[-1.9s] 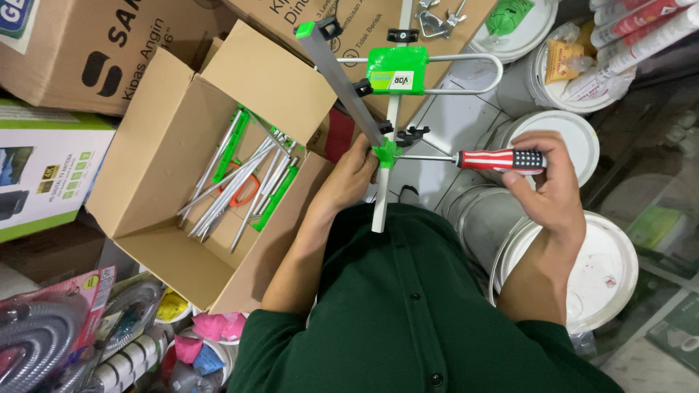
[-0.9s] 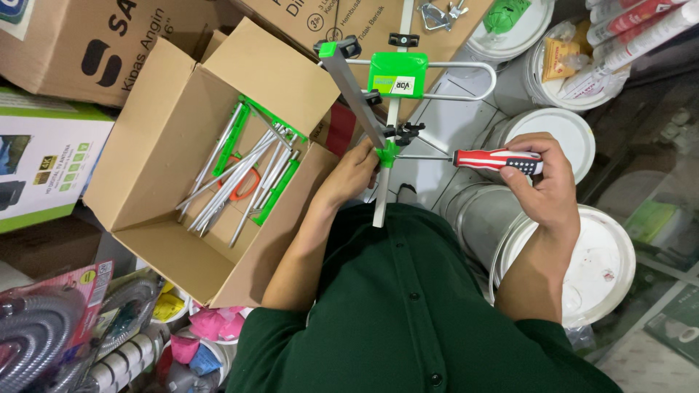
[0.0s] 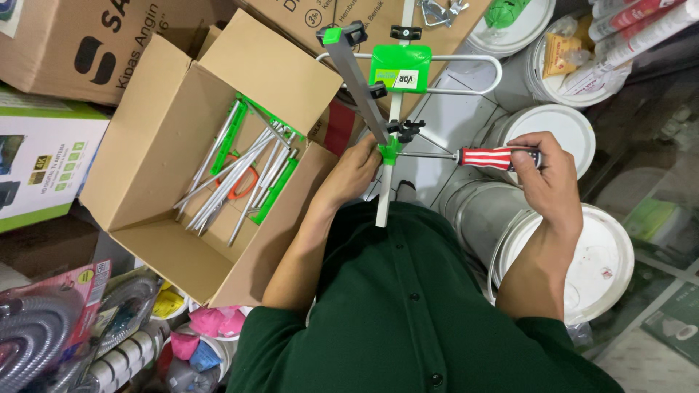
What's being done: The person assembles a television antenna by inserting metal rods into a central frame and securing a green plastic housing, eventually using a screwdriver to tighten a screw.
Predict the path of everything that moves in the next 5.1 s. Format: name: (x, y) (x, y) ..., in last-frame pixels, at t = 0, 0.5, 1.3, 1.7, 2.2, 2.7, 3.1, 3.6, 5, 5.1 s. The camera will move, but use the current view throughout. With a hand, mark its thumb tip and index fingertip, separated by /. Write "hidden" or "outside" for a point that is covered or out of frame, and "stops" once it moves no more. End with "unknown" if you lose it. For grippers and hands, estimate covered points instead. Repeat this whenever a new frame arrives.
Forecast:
TV antenna frame with green housing: (400, 74) (399, 75) (400, 74) (399, 76) (399, 76) (400, 78) (398, 78) (387, 66) (406, 70) (408, 69)
flag-patterned screwdriver: (481, 157) (481, 157) (482, 157) (480, 158) (480, 158) (482, 157) (475, 158) (583, 122) (380, 31) (380, 31)
left hand: (377, 150)/(386, 138) (377, 150)/(388, 138) (377, 150)/(387, 136) (377, 152)/(386, 139) (377, 151)/(386, 138) (379, 152)/(386, 141) (402, 153)/(378, 139) (378, 137)/(376, 129) (389, 148)/(387, 139) (391, 147)/(390, 133)
right hand: (513, 155)/(517, 144) (510, 170)/(530, 151) (512, 155)/(516, 141) (512, 170)/(524, 146) (509, 159)/(518, 144) (511, 159)/(521, 144) (504, 161)/(515, 147) (608, 141)/(618, 128) (398, 154)/(404, 133) (402, 154)/(406, 133)

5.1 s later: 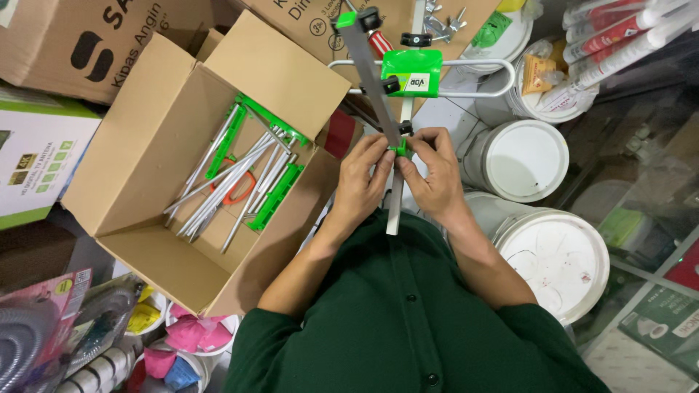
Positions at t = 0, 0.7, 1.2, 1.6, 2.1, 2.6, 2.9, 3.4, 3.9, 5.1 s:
TV antenna frame with green housing: (411, 79) (416, 83) (421, 89) (415, 91) (426, 82) (413, 78) (394, 79) (391, 82) (393, 98) (393, 98)
left hand: (391, 154)/(391, 140) (409, 163)/(410, 145) (417, 171)/(424, 151) (417, 172)/(423, 158) (415, 161)/(414, 141) (404, 169)/(399, 139) (382, 168)/(376, 138) (381, 177)/(367, 141) (379, 190)/(359, 153) (188, 231)/(171, 205)
right hand: (401, 160)/(405, 140) (421, 158)/(409, 147) (433, 162)/(419, 154) (427, 168)/(417, 157) (418, 167)/(418, 142) (398, 165)/(396, 143) (377, 163)/(379, 141) (379, 169)/(395, 135) (408, 184)/(422, 153) (226, 217)/(210, 204)

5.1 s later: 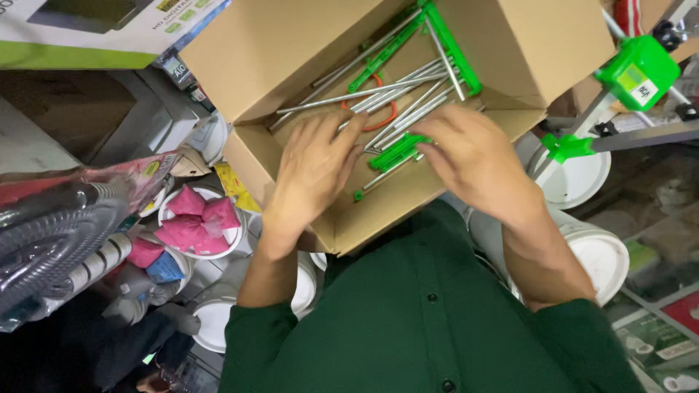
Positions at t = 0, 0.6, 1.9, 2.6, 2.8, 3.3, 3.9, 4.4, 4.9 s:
TV antenna frame with green housing: (638, 76) (638, 76) (552, 119) (546, 129) (546, 129) (546, 129) (546, 129) (546, 129) (551, 127)
left hand: (359, 150)/(362, 114) (351, 146)/(346, 104) (403, 158)/(413, 108) (398, 170)/(407, 121) (384, 167)/(392, 117) (371, 149)/(373, 116) (370, 147)/(370, 110) (379, 192)/(370, 180) (491, 202)/(500, 165)
right hand: (422, 151)/(416, 129) (371, 148)/(373, 131) (593, 71)/(641, 36) (472, 149)/(489, 102) (436, 151)/(436, 108) (394, 150)/(395, 140) (391, 148)/(394, 141) (390, 140)/(373, 130) (386, 154)/(376, 141)

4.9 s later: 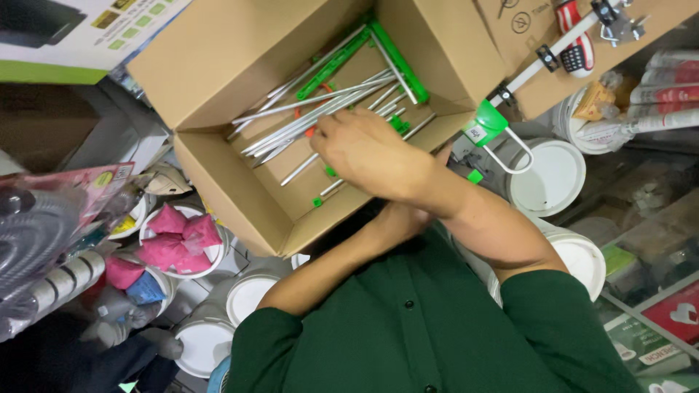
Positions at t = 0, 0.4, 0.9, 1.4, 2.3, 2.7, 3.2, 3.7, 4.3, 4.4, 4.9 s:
TV antenna frame with green housing: (486, 124) (494, 122) (517, 126) (510, 133) (560, 130) (582, 118) (560, 104) (520, 87) (503, 95) (507, 96) (510, 97)
left hand: (445, 200)/(450, 165) (461, 189)/(467, 158) (499, 188)/(495, 167) (521, 199)/(514, 177) (536, 202)/(549, 155) (496, 172)/(499, 124) (499, 172)/(493, 143) (472, 170)/(460, 137) (475, 173)/(459, 138) (477, 171)/(462, 135) (480, 181)/(463, 137)
right hand: (332, 155)/(323, 143) (431, 210)/(421, 188) (544, 178)/(516, 163) (477, 189)/(464, 171) (531, 186)/(512, 159) (590, 177)/(555, 143) (547, 163)/(529, 132) (500, 143)/(496, 117) (474, 149)/(467, 135) (479, 151)/(476, 130) (485, 156)/(482, 130)

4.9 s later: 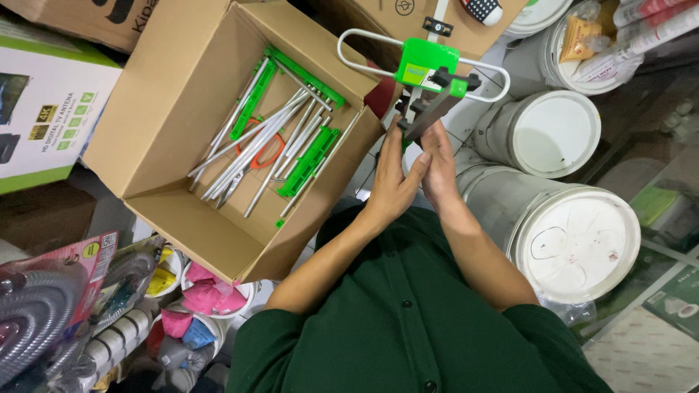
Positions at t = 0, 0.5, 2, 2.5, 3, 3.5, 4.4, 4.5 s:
TV antenna frame with green housing: (427, 68) (419, 82) (372, 80) stops
left hand: (427, 157)/(400, 119) (418, 163)/(393, 135) (287, 234)/(261, 193) (202, 205)/(181, 174) (205, 205)/(188, 170) (206, 203)/(191, 171) (204, 198)/(189, 169) (200, 204)/(182, 168)
right hand: (428, 131)/(423, 106) (418, 140)/(414, 121) (284, 188)/(274, 175) (258, 174)/(244, 169) (259, 167)/(262, 163) (267, 177)/(268, 171) (251, 141)/(245, 138) (260, 132)/(254, 133)

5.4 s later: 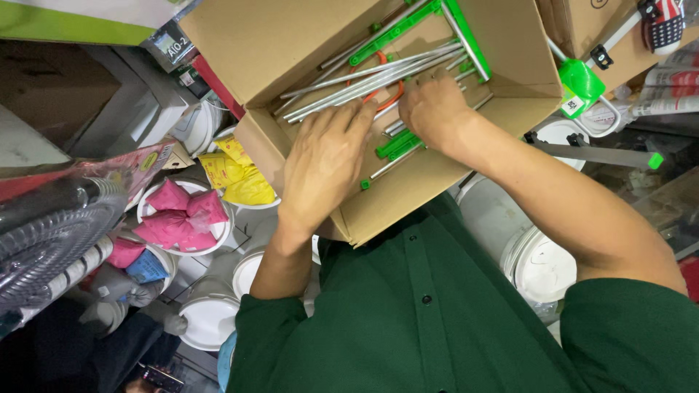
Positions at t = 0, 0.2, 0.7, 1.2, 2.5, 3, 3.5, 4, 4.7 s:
small metal screw: hidden hidden hidden hidden hidden hidden (388, 149) (565, 233) (576, 216)
left hand: (359, 141)/(373, 98) (367, 139)/(371, 100) (369, 137)/(372, 99) (368, 140)/(372, 101) (375, 145)/(375, 98) (374, 146)/(375, 99) (384, 162)/(385, 139) (534, 262)/(575, 232) (565, 214)/(559, 214)
right hand: (416, 114)/(419, 107) (418, 110)/(419, 96) (432, 118)/(435, 118) (425, 121)/(429, 122) (408, 128)/(420, 120) (413, 134)/(420, 118) (391, 154)/(399, 144) (562, 233)/(588, 230) (580, 216)/(600, 214)

